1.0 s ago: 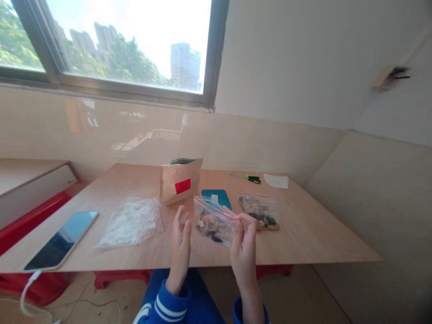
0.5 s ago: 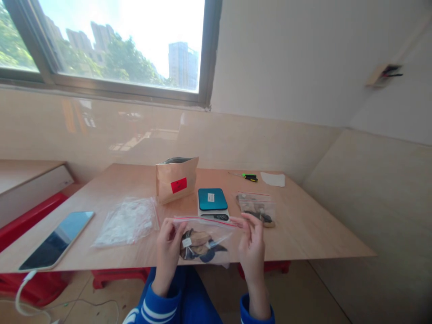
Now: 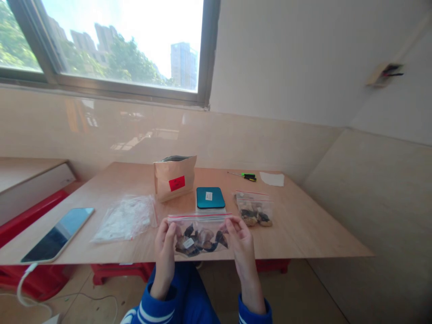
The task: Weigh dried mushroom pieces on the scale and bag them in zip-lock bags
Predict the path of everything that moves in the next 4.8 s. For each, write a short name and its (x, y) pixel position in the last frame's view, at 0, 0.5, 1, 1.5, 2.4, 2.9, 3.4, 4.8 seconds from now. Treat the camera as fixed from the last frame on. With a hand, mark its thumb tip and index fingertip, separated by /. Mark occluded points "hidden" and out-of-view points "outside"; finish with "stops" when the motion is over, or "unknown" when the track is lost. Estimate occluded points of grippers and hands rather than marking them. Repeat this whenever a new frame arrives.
left hand: (175, 223)/(177, 232) (175, 224)/(180, 228) (181, 225)/(184, 230) (180, 225)/(180, 228) (177, 226)/(178, 229) (179, 225)/(180, 230) (177, 225)/(177, 231) (183, 227)/(184, 224)
right hand: (226, 219)/(225, 220) (233, 218)/(230, 219) (236, 220)/(234, 221) (223, 221)/(219, 221) (226, 224)/(222, 228) (229, 223)/(225, 228) (232, 223)/(223, 230) (223, 225)/(220, 227)

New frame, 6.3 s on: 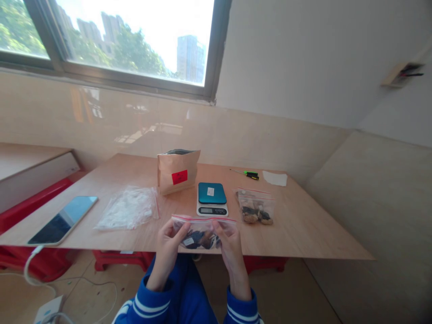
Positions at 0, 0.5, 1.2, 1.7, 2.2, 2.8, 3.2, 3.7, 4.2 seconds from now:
clear zip-lock bag of dried mushrooms: (203, 235) (200, 235) (203, 237) (202, 239) (202, 239) (202, 243) (201, 240) (207, 239) (256, 216)
left hand: (189, 222)/(189, 220) (190, 222)/(188, 222) (190, 224)/(189, 226) (192, 227)/(191, 225) (195, 225)/(193, 227) (199, 230)/(199, 229) (197, 225)/(198, 228) (203, 222)/(207, 227) (170, 187)/(173, 186)
right hand: (214, 221)/(209, 221) (213, 222)/(211, 224) (215, 222)/(212, 226) (210, 227)/(209, 222) (210, 223)/(209, 227) (204, 228)/(203, 225) (202, 224)/(201, 227) (220, 219)/(212, 223) (267, 201)/(288, 202)

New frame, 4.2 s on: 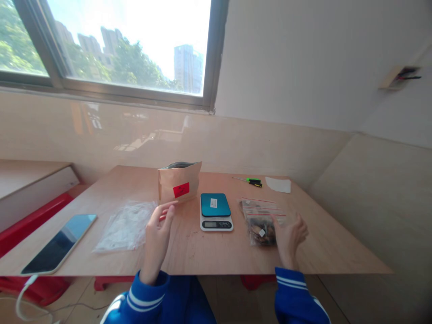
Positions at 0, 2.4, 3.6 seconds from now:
brown paper pouch with red label: (179, 184) (186, 207) (186, 195)
left hand: (173, 206)/(176, 204) (174, 210)/(185, 199) (173, 205)/(171, 198)
right hand: (274, 213)/(295, 213) (195, 215)/(182, 206) (221, 199)/(220, 190)

